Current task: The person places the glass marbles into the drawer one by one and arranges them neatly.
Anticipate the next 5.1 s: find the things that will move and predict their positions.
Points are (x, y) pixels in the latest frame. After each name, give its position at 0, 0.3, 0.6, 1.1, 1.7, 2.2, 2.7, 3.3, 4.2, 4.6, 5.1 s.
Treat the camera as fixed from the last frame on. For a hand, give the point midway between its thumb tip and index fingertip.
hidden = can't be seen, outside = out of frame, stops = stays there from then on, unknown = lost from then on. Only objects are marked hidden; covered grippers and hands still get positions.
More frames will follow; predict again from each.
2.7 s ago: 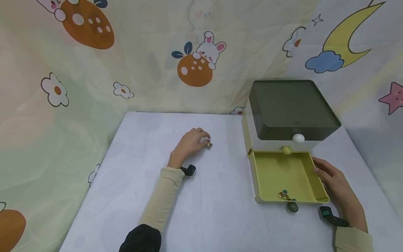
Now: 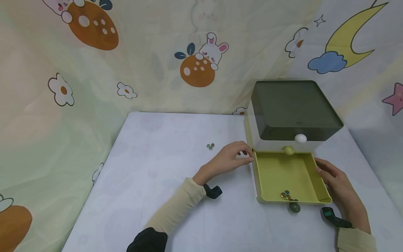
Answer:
orange glass marble: (253, 158) (266, 162) (279, 166) (286, 169) hidden hidden hidden (282, 191) stops
left hand: (256, 160) (268, 163) (280, 166) (288, 170) (287, 176) (284, 178) (283, 179) (284, 178) (264, 172) (252, 166) (234, 151)

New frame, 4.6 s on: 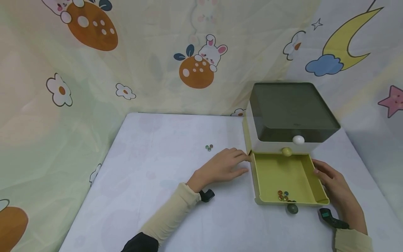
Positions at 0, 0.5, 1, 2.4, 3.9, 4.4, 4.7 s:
green glass marble: (207, 147) (207, 147) (207, 147) (206, 148) (229, 148) (250, 157) (257, 160)
left hand: (251, 167) (232, 152) (215, 144) (208, 150) (231, 150) (251, 158) (259, 162)

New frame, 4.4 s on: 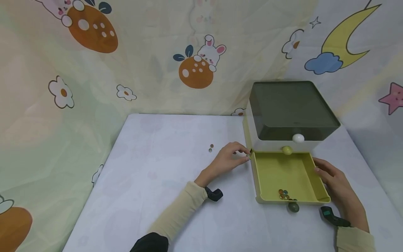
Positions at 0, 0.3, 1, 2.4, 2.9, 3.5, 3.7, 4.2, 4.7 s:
green glass marble: (250, 156) (258, 159) (267, 166) hidden hidden (279, 187) stops
left hand: (251, 157) (260, 161) (270, 167) (278, 179) (277, 179) (277, 177) (273, 175) (260, 167) (244, 155)

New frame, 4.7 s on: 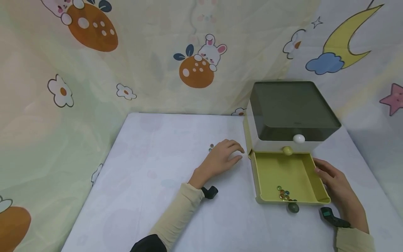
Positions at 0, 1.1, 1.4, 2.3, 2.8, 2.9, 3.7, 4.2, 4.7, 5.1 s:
clear greenish glass marble: (210, 150) (210, 150) hidden hidden (210, 151) (210, 151) (210, 149) (217, 148) (228, 152) (244, 158)
left hand: (244, 155) (210, 138) (212, 143) (212, 150) (211, 153) (211, 153) (211, 151) (219, 149) (229, 154) (245, 160)

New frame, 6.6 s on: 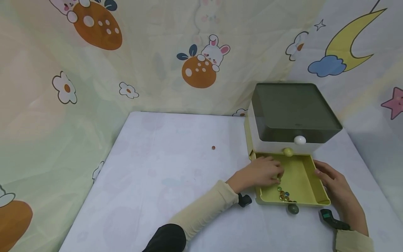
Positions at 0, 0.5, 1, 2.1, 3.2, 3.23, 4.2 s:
left hand: (282, 182) (276, 182) (277, 182) (259, 168) (222, 144) (222, 144) (217, 150)

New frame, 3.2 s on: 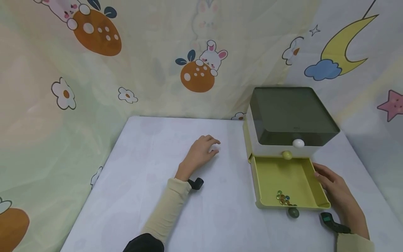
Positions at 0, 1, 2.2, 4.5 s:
red glass marble: hidden (213, 151) (226, 151) hidden
left hand: (221, 148) (216, 154) (228, 153) (278, 180)

